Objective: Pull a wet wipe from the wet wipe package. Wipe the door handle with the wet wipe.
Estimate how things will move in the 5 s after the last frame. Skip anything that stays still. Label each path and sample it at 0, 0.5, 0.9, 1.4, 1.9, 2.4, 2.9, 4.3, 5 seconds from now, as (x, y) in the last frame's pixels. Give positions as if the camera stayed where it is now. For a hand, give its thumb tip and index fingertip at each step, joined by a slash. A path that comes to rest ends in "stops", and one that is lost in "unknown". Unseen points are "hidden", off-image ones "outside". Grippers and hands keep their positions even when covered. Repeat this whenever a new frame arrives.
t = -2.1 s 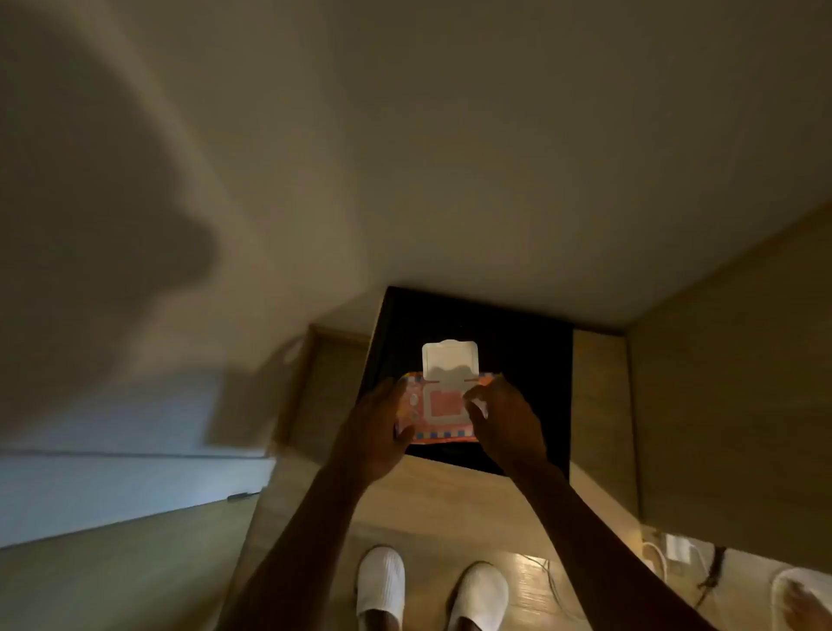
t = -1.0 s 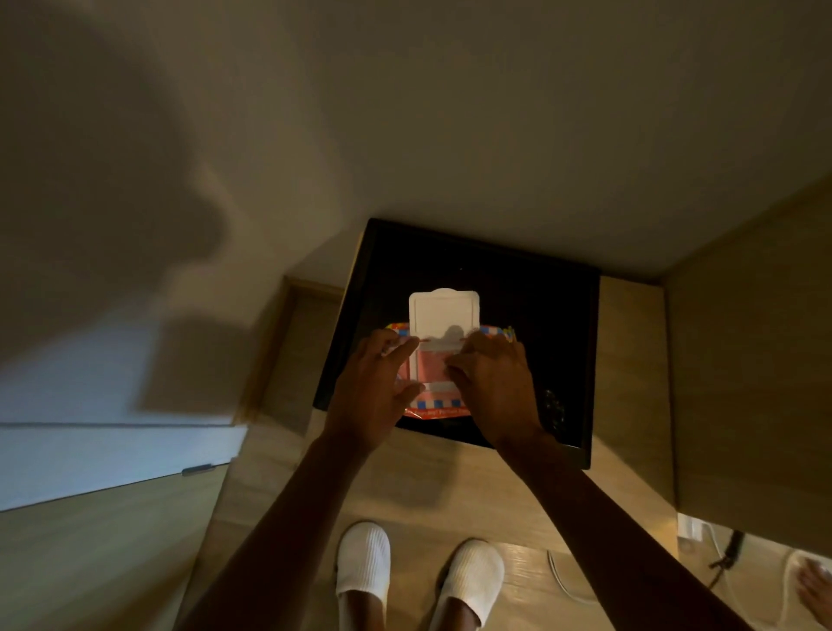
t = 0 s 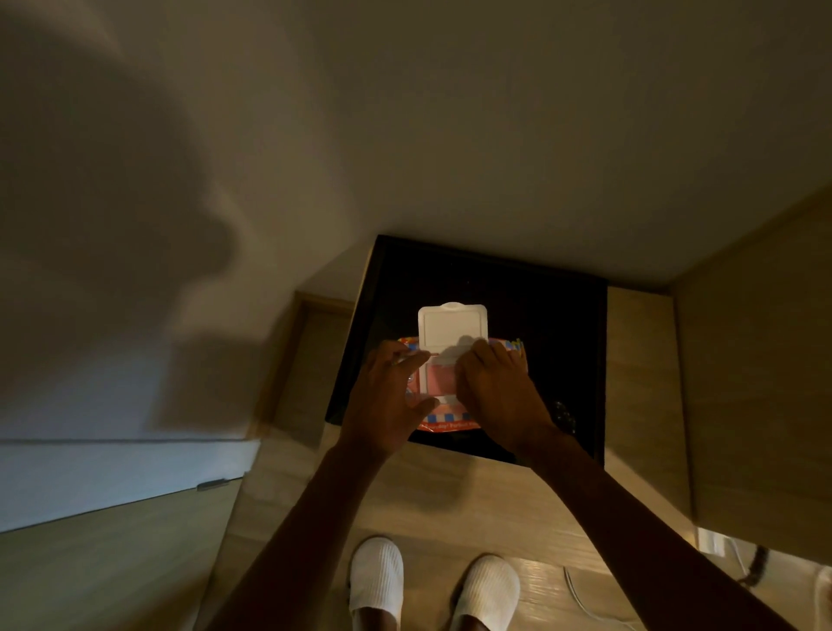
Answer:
white wet wipe: hidden (466, 365) (471, 367) (456, 371) (494, 338) (541, 273) hidden hidden hidden
left hand: (437, 398)/(422, 349) (440, 396)/(425, 347) (440, 399)/(427, 350) (434, 399)/(426, 355) (448, 399)/(432, 349) (456, 419)/(440, 355) (703, 304)/(562, 105) unknown
right hand: (463, 415)/(470, 371) (484, 346)/(473, 345) (521, 306)/(507, 324) (474, 388)/(482, 366) (530, 304)/(517, 303) (602, 227)/(578, 213) unknown

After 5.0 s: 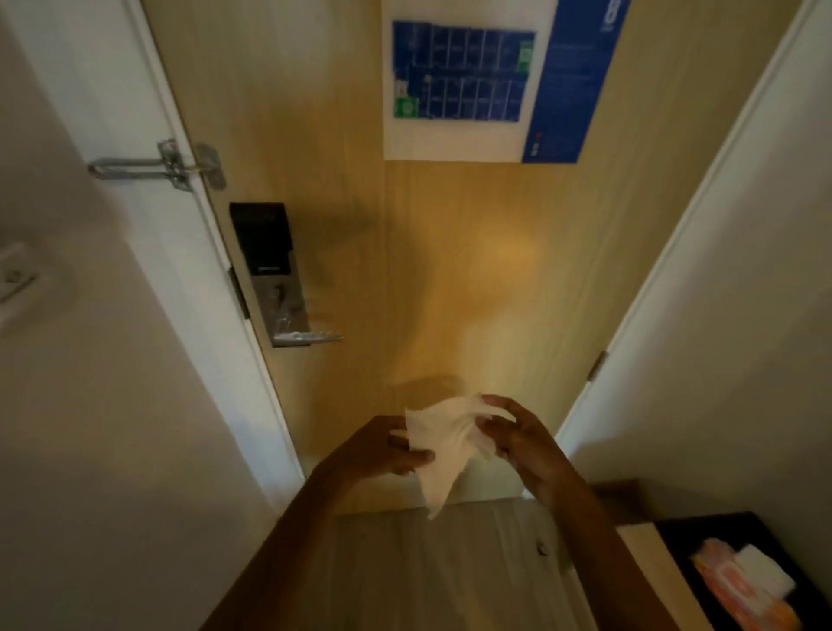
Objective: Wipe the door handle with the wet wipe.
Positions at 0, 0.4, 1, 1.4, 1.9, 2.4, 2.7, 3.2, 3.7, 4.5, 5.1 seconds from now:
white wet wipe: (449, 442) (370, 472) (359, 477) (343, 473) (348, 433) (347, 427) (357, 414) (351, 391) (349, 312) (319, 345) (310, 349)
left hand: (433, 460)/(429, 433) (354, 439)/(346, 405) (329, 476)/(330, 446) (316, 447)/(312, 447) (304, 414)/(306, 417) (311, 384)/(315, 394) (324, 397)/(317, 396) (304, 385)/(306, 381) (264, 336)/(268, 337) (267, 334)/(273, 330) (266, 323)/(274, 334)
right hand: (479, 423)/(478, 402) (409, 456)/(417, 408) (385, 453)/(377, 425) (374, 468)/(370, 451) (376, 399)/(365, 408) (363, 401)/(358, 405) (371, 390)/(362, 398) (368, 370)/(357, 374) (355, 304)/(355, 302) (310, 353)/(310, 331) (298, 338)/(304, 338)

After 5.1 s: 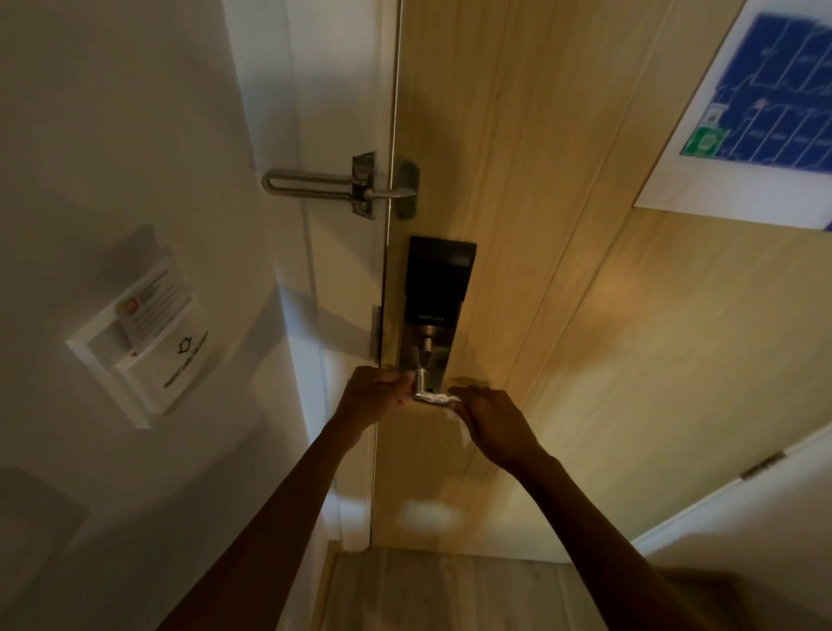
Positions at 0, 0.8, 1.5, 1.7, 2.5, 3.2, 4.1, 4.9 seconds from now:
white wet wipe: (459, 414) (468, 414) (517, 404) (516, 375) (464, 403) (497, 406) (493, 387) (414, 400)
left hand: (412, 374)/(415, 387) (407, 372)/(412, 380) (408, 371)/(413, 376) (409, 374)/(413, 379) (406, 371)/(411, 377) (413, 384)/(412, 377) (412, 385)/(412, 377) (391, 335)/(397, 358)
right hand: (450, 401)/(448, 395) (461, 404)/(456, 404) (522, 378)/(514, 383) (536, 352)/(522, 349) (478, 394)/(467, 387) (502, 402)/(491, 393) (497, 385)/(488, 373) (414, 385)/(418, 385)

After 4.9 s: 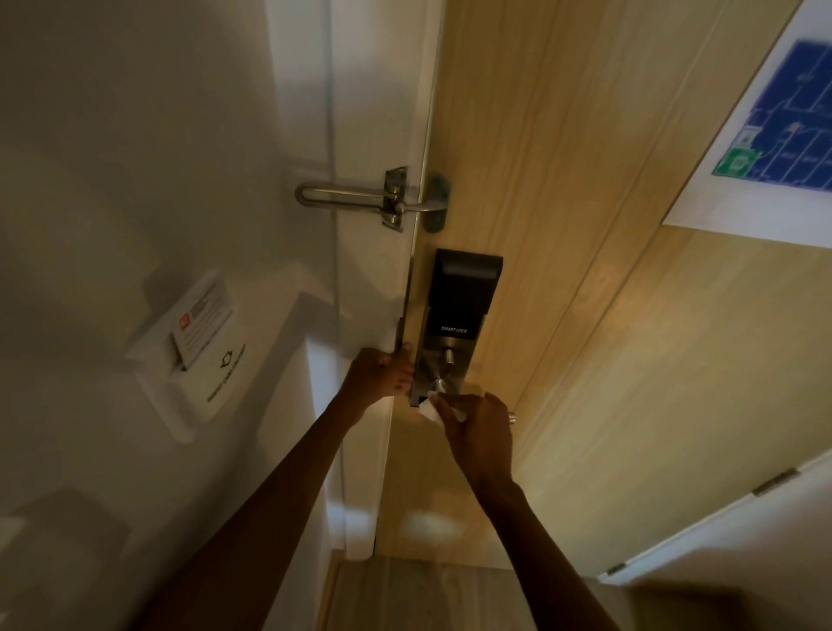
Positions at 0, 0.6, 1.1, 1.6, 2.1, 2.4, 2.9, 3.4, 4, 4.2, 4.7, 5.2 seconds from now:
white wet wipe: (434, 411) (470, 417) (531, 400) (447, 399) (512, 411) (524, 397) (441, 405) (435, 411) (437, 405) (449, 410) (527, 423) (453, 407)
right hand: (435, 396)/(438, 396) (469, 421)/(466, 406) (533, 388)/(534, 383) (449, 401)/(443, 393) (515, 415)/(511, 409) (527, 386)/(521, 383) (442, 405)/(444, 397) (441, 426)/(444, 406) (437, 420)/(447, 404) (454, 422)/(459, 402) (518, 426)/(519, 418) (468, 418)/(465, 413)

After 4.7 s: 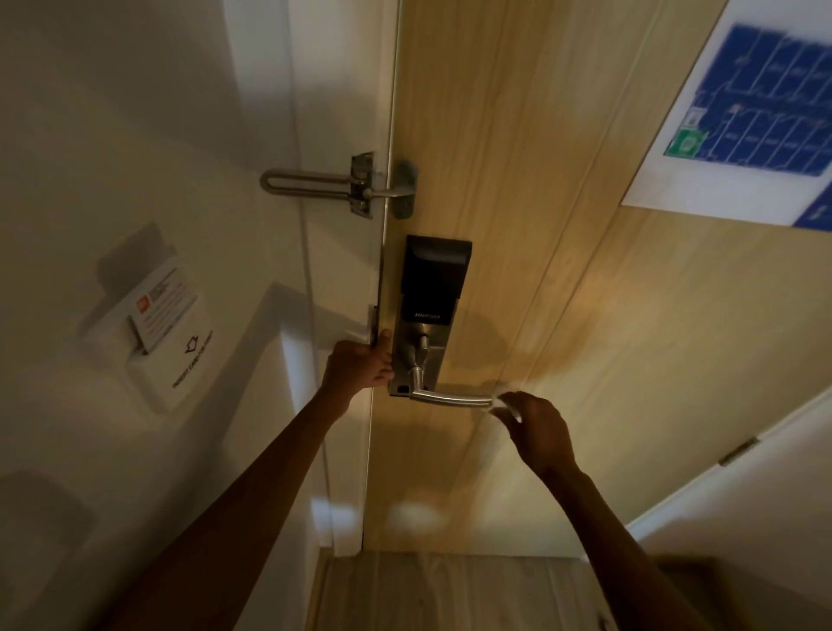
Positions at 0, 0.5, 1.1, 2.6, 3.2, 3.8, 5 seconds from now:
white wet wipe: (501, 406) (429, 394) (421, 401) (477, 403) (463, 408) (503, 403) (463, 399)
right hand: (492, 409)/(493, 401) (443, 404)/(440, 400) (430, 390)/(429, 392) (488, 396)/(489, 383) (469, 406)/(461, 403) (513, 403)/(506, 399) (464, 389)/(466, 401)

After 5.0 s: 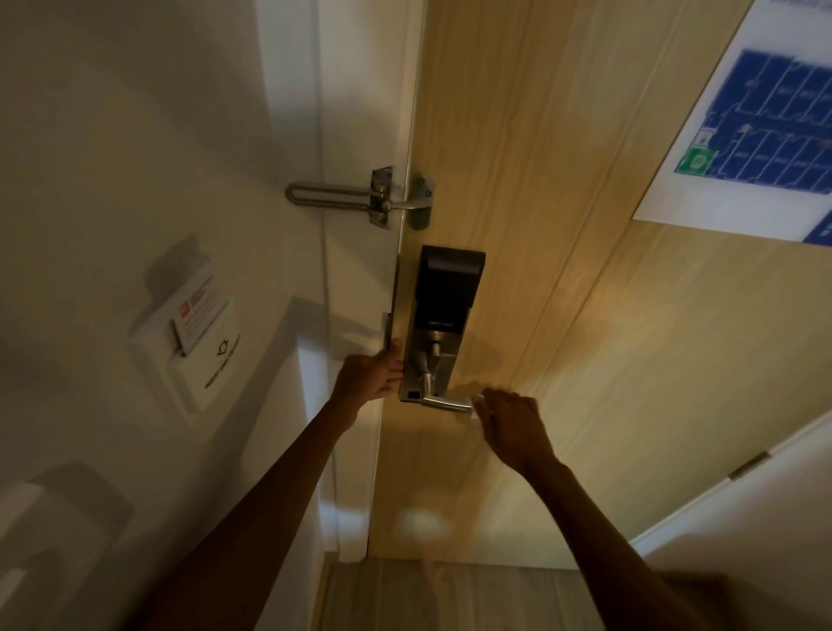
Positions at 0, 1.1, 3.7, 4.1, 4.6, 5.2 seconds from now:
white wet wipe: (476, 406) (438, 391) (504, 421) (430, 397) (439, 399) (449, 402)
left hand: (401, 343)/(403, 363) (395, 339)/(400, 368) (398, 330)/(403, 346) (397, 328)/(403, 347) (389, 330)/(398, 346) (395, 326)/(400, 344)
right hand: (477, 396)/(478, 408) (436, 390)/(433, 383) (512, 418)/(505, 414) (430, 411)/(426, 398) (429, 428)/(420, 404) (502, 440)/(455, 410)

